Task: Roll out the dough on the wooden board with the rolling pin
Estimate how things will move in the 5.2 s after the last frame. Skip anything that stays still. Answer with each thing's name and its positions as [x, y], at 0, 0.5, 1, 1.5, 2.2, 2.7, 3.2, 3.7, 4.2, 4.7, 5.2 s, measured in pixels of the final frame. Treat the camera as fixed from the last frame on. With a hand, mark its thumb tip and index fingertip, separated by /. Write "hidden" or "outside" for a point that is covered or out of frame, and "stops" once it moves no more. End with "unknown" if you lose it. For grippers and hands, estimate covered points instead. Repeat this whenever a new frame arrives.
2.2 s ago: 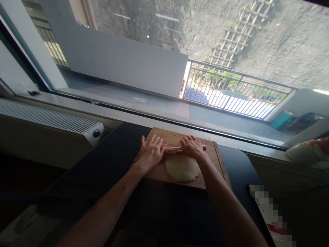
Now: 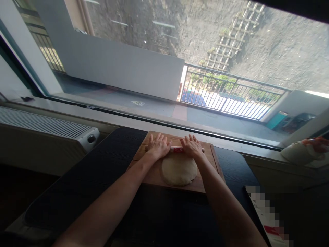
wooden rolling pin with red and white label: [175, 150] [176, 160] [176, 169] [175, 161] [178, 166] [178, 162] [173, 165] [165, 180] [163, 182] [156, 171] [165, 185]
left hand: [172, 141]/[168, 138] [168, 165]/[169, 153] [168, 170]/[170, 163] [177, 152]/[174, 145] [176, 163]/[175, 153] [178, 152]/[176, 146] [164, 170]/[166, 161] [149, 195]/[159, 177] [141, 205]/[151, 184] [135, 197]/[140, 179] [145, 215]/[152, 190]

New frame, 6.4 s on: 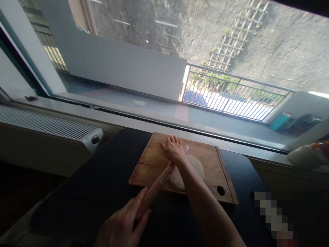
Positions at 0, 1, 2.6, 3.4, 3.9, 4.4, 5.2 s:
wooden rolling pin with red and white label: [162, 178] [180, 188] [180, 188] [184, 187] [173, 176] [171, 196] [171, 197]
left hand: [145, 209]/[148, 188] [164, 221]/[167, 194] [161, 216]/[164, 192] [169, 220]/[172, 193] [163, 202]/[163, 183] [145, 230]/[147, 202] [150, 229]/[153, 202]
right hand: [163, 144]/[168, 139] [195, 160]/[196, 153] [201, 162]/[201, 156] [202, 160]/[202, 153] [175, 144]/[177, 143] [191, 167]/[186, 161] [192, 168]/[190, 162]

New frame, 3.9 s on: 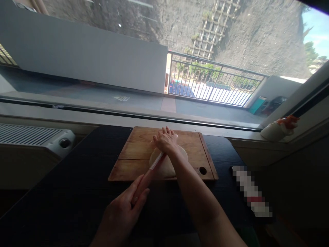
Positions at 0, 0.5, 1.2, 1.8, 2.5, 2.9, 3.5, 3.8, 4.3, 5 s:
wooden rolling pin with red and white label: [155, 167] [154, 185] [154, 186] [150, 185] [145, 177] [148, 180] [142, 198] [135, 181] [137, 195] [138, 190]
left hand: [145, 192]/[144, 175] [128, 221]/[127, 195] [133, 219]/[134, 194] [127, 214]/[127, 192] [125, 207]/[124, 187] [131, 205]/[131, 186] [124, 233]/[123, 206] [116, 209]/[115, 191] [111, 218]/[118, 194] [111, 219]/[114, 195]
right hand: [155, 136]/[160, 134] [172, 155]/[168, 150] [173, 156]/[172, 151] [167, 156]/[166, 150] [151, 141]/[155, 136] [164, 148]/[165, 144] [158, 171]/[158, 163] [140, 145]/[145, 145] [160, 175]/[161, 162] [161, 163]/[162, 155]

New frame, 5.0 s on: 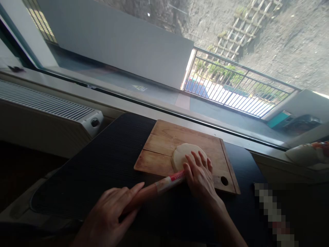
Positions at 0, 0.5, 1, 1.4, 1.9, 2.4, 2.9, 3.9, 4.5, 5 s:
wooden rolling pin with red and white label: [163, 185] [156, 168] [165, 181] [161, 174] [159, 173] [163, 186] [154, 174] [164, 187] [162, 170] [179, 184]
left hand: [137, 206]/[142, 184] [136, 194]/[138, 174] [142, 203]/[145, 180] [140, 199]/[142, 179] [133, 198]/[134, 178] [134, 212]/[136, 189] [132, 208]/[130, 187] [140, 212]/[144, 190] [142, 203]/[140, 183] [151, 191]/[160, 174]
right hand: [187, 163]/[186, 154] [168, 132]/[170, 131] [189, 157]/[188, 149] [176, 138]/[176, 137] [188, 142]/[185, 139] [197, 164]/[197, 152] [167, 136]/[169, 133] [191, 166]/[190, 156] [170, 133]/[173, 132] [214, 190]/[211, 175]

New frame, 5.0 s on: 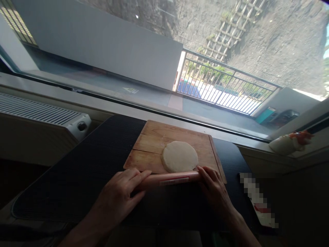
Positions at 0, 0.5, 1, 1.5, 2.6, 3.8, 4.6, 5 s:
wooden rolling pin with red and white label: [168, 179] [169, 168] [166, 172] [159, 167] [166, 168] [177, 176] [181, 181] [181, 173]
left hand: [140, 189]/[149, 172] [148, 153]/[158, 147] [148, 153]/[159, 144] [152, 141]/[156, 136] [154, 144]/[157, 140] [163, 176]/[161, 157] [160, 183]/[165, 172] [165, 179]/[171, 166]
right hand: [201, 182]/[198, 169] [187, 199]/[184, 180] [187, 200]/[184, 181] [170, 199]/[171, 177] [180, 196]/[178, 176] [203, 188]/[200, 176] [209, 190]/[205, 179] [205, 181]/[203, 172]

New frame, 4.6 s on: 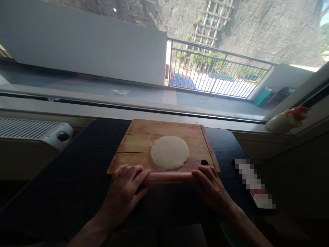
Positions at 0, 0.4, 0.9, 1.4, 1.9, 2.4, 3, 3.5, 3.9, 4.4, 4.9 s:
wooden rolling pin with red and white label: [169, 178] [169, 169] [172, 170] [174, 170] [183, 178] [179, 173] [208, 187] [213, 186] [216, 191] [220, 184] [218, 171]
left hand: [147, 184]/[151, 171] [152, 178]/[156, 164] [154, 179]/[158, 165] [159, 186]/[164, 171] [168, 201]/[174, 183] [169, 202]/[173, 182] [165, 156]/[165, 143] [164, 151]/[162, 140] [166, 152]/[163, 140] [180, 158]/[173, 142] [182, 157]/[176, 143]
right hand: [199, 182]/[194, 172] [196, 173]/[192, 164] [197, 166]/[192, 162] [197, 151]/[194, 154] [195, 146]/[190, 145] [192, 143]/[187, 141] [236, 205]/[228, 188] [253, 216]/[237, 198] [250, 215]/[234, 199] [248, 204]/[237, 190] [242, 198]/[234, 184]

